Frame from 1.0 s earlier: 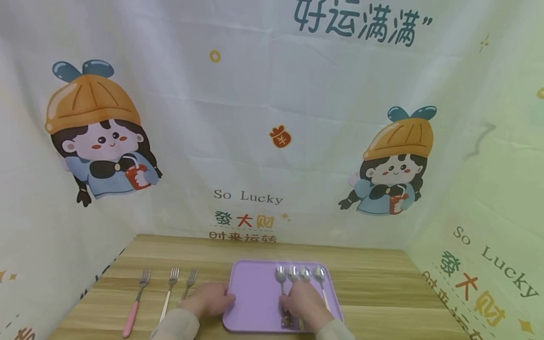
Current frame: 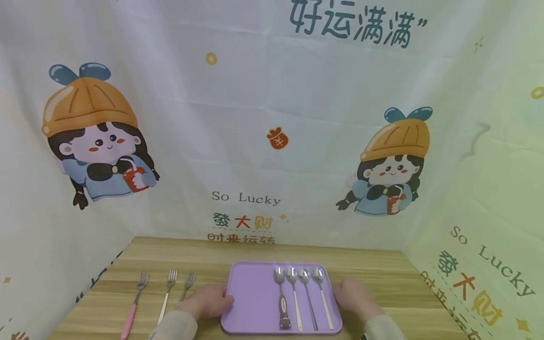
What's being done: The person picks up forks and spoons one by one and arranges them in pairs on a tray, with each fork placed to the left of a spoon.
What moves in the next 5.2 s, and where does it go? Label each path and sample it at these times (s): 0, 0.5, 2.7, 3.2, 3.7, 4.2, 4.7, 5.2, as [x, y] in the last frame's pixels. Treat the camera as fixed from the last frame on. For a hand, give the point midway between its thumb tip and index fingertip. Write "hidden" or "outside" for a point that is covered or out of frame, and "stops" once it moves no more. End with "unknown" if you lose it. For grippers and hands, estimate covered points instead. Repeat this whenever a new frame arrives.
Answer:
fork with light blue handle: [184, 295] [184, 295] hidden [183, 299] [185, 300] [202, 293] [225, 290] [245, 294]

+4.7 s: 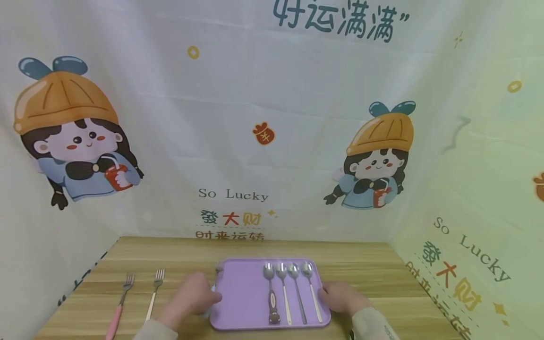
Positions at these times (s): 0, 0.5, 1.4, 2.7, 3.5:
fork with light blue handle: [213, 288] [234, 291] [253, 295] stops
left hand: [211, 289] [231, 290] [249, 293] [252, 293] [204, 277]

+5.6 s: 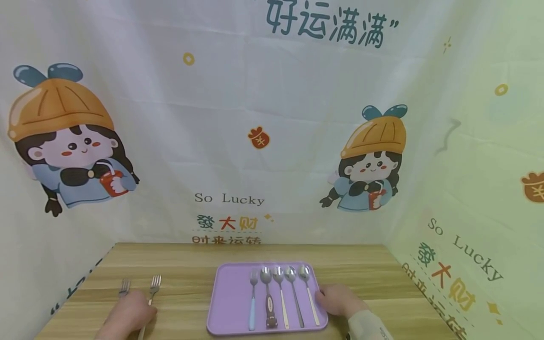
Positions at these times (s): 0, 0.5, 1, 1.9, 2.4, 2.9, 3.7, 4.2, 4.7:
fork with cream handle: hidden hidden [154, 304] [206, 293] [224, 296] [233, 298] [237, 299] stops

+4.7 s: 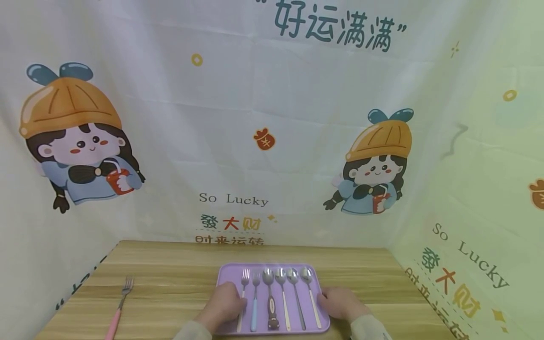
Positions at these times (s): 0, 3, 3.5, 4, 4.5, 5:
fork with pink handle: [119, 310] hidden hidden hidden [128, 307] [146, 300]

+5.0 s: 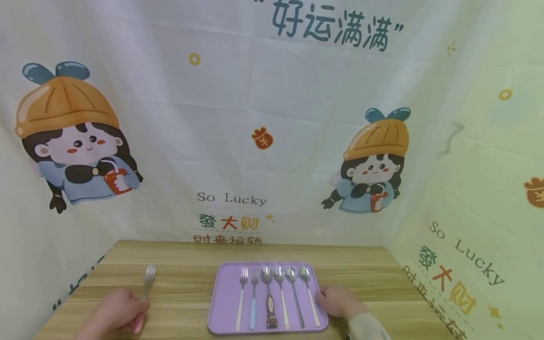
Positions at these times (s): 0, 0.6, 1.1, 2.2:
fork with pink handle: [144, 299] [177, 292] [202, 292] [225, 300]
left hand: [147, 303] [177, 294] [200, 298] [223, 301]

